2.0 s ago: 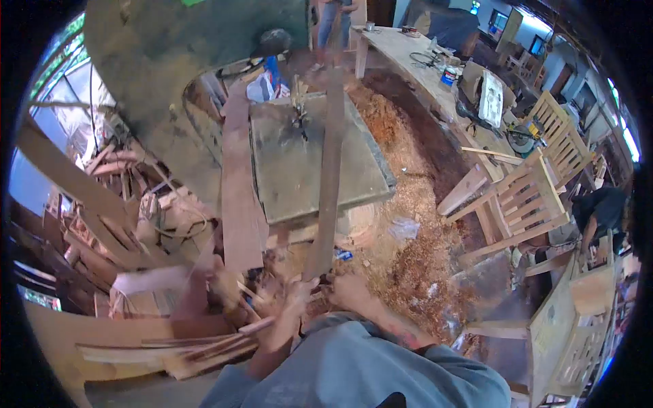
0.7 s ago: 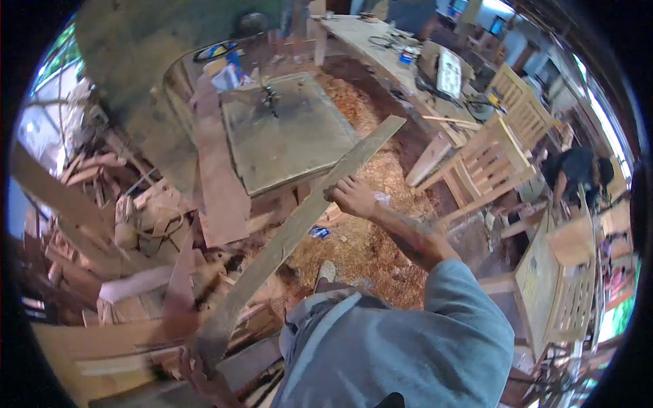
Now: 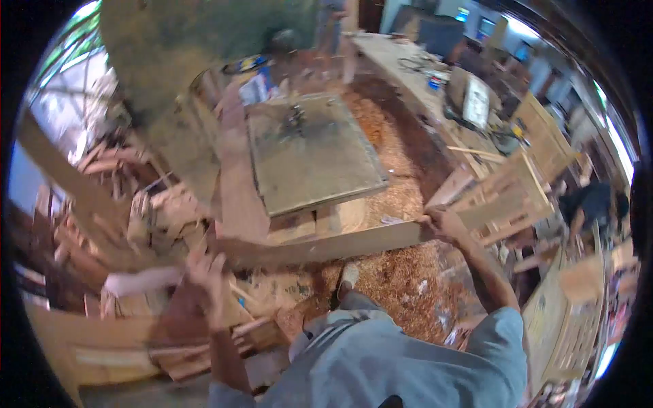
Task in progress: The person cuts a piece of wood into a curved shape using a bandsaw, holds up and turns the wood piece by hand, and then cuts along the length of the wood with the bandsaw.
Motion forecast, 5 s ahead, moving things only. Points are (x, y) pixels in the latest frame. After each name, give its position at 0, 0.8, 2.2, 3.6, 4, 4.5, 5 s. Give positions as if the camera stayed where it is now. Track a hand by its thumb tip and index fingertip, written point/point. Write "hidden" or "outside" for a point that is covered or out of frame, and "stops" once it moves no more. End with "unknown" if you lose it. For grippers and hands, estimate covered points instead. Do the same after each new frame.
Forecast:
long wooden plank with a curved end: (332, 246) (384, 207) (355, 204) (467, 192) (475, 191) (472, 188) (413, 212)
left hand: (218, 256)/(206, 243) (323, 193)/(317, 181) (296, 150)/(286, 130) (480, 114)/(484, 94) (491, 120)/(494, 100) (485, 115)/(489, 98) (389, 143)/(387, 126)
right hand: (424, 220)/(426, 216) (421, 219)/(429, 227) (400, 248)/(404, 258) (430, 289)/(424, 306) (432, 287)/(428, 306) (434, 281)/(429, 300) (429, 285)/(429, 298)

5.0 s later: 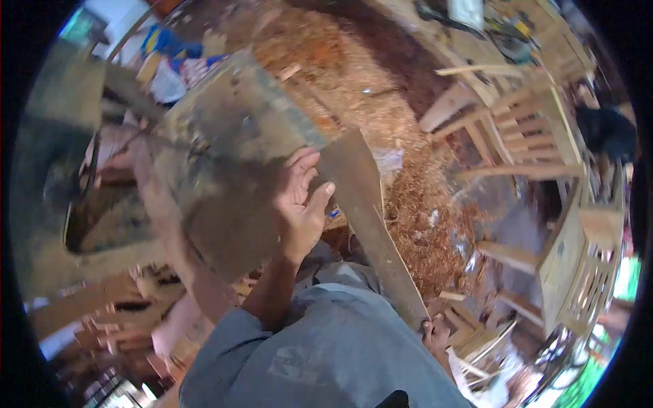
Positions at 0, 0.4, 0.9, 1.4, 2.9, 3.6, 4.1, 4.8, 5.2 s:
long wooden plank with a curved end: (392, 271) (290, 285) (264, 246) (267, 229) (273, 213) (273, 204) (277, 202) (280, 192) (281, 186)
left hand: (328, 186)/(315, 153) (212, 235)/(191, 213) (207, 202)/(188, 175) (209, 194)/(185, 167) (210, 184)/(187, 162) (209, 183)/(187, 163) (207, 183)/(189, 165) stops
right hand: (423, 322)/(425, 327) (357, 312)/(369, 322) (319, 274)/(329, 284) (335, 256)/(346, 269) (337, 229)/(349, 241) (339, 217)/(355, 231) (343, 211)/(361, 225) (346, 195)/(364, 209) (348, 183)/(369, 195)

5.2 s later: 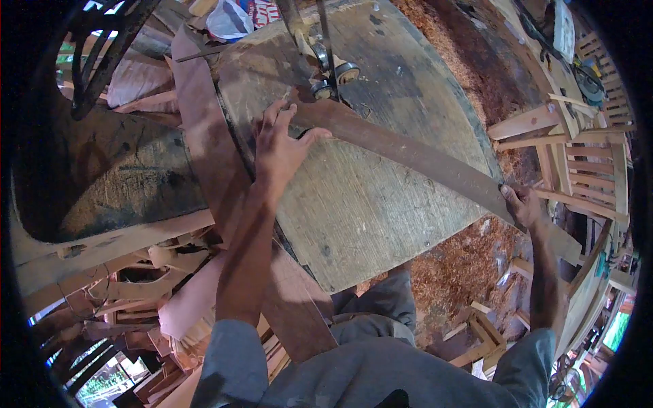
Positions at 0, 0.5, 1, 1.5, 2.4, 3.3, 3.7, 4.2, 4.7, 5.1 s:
long wooden plank with a curved end: (445, 171) (445, 164) (447, 158) (448, 154) (447, 208) (472, 308) (469, 302) (468, 300) (475, 311) (469, 277)
left hand: (324, 136)/(294, 108) (323, 133)/(294, 108) (325, 133)/(294, 109) (323, 130)/(294, 108) (323, 172)/(290, 135) (346, 284)/(286, 255) (346, 267)/(297, 224) (315, 301)/(219, 282) (327, 361)/(210, 364) (319, 229)/(276, 186)
right hand: (503, 187)/(511, 204) (504, 178)/(512, 194) (506, 168)/(515, 185) (506, 164)/(516, 182) (508, 227)/(514, 235) (516, 314)/(516, 316) (511, 311)/(512, 314) (522, 298)/(525, 301) (520, 304)/(519, 306) (519, 280)/(519, 285)

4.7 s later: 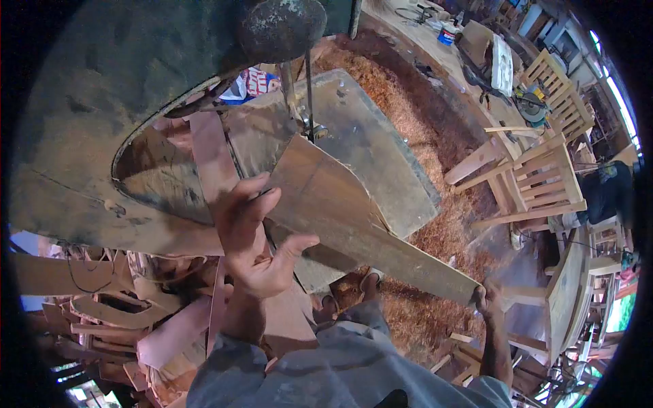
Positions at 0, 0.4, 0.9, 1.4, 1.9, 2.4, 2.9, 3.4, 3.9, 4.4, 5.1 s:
long wooden plank with a curved end: (420, 268) (412, 251) (398, 205) (397, 183) (395, 172) (394, 170) (397, 170) (398, 168) (396, 163) (397, 158) (393, 152)
left hand: (315, 236)/(275, 193) (304, 217)/(281, 186) (300, 208)/(272, 183) (297, 195)/(269, 175) (298, 184)/(271, 165) (298, 179)/(272, 160) (299, 178)/(273, 159) stops
right hand: (477, 288)/(480, 293) (465, 261)/(470, 271) (446, 200)/(458, 205) (440, 175)/(454, 180) (438, 162)/(446, 167) (439, 165)/(447, 170) (438, 164)/(450, 171) (438, 162)/(449, 168) (435, 155)/(440, 156) (434, 150)/(447, 155) (429, 139)/(444, 145)

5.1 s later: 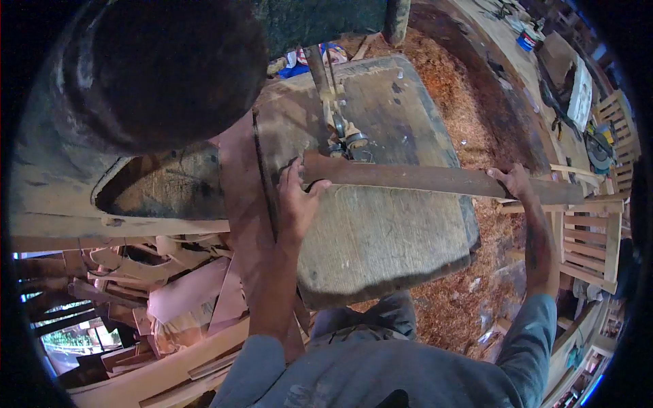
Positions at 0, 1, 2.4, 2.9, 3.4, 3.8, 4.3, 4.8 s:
long wooden plank with a curved end: (444, 181) (444, 179) (448, 181) (445, 230) (421, 347) (408, 371) (373, 355) (389, 310)
left hand: (328, 184)/(299, 158) (325, 183)/(301, 159) (323, 183)/(299, 160) (312, 205)/(289, 176) (217, 311)/(191, 242) (196, 351)/(160, 281) (196, 333)/(172, 271) (206, 309)/(205, 250)
right hand: (490, 170)/(504, 181) (488, 172)/(500, 178) (488, 172)/(502, 182) (495, 229)/(509, 237) (504, 321)/(510, 325) (498, 342)/(505, 344) (449, 348)/(453, 351) (424, 360)/(425, 365)

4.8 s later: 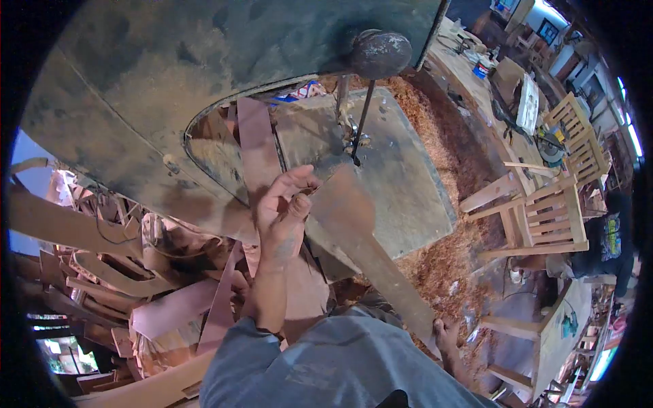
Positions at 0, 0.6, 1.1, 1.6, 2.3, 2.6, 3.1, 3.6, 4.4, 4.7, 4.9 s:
long wooden plank with a curved end: (393, 284) (408, 243) (485, 180) (463, 225) (324, 335) (289, 338) (250, 295) (266, 279) (261, 255) (258, 260) (260, 254)
left hand: (308, 199)/(303, 165) (350, 242)/(334, 183) (408, 303)/(395, 286) (374, 366)/(363, 360) (281, 388)/(275, 387) (251, 374)/(246, 373) (222, 304)/(218, 301) (221, 320)/(218, 319) (210, 301)/(207, 302) stops
right hand: (435, 320)/(436, 330) (427, 288)/(426, 290) (447, 285)/(434, 291) (440, 331)/(435, 337) (366, 287)/(359, 261) (341, 272)/(335, 239) (337, 252)/(342, 221) (304, 250)/(311, 218) (293, 233)/(305, 201) unknown

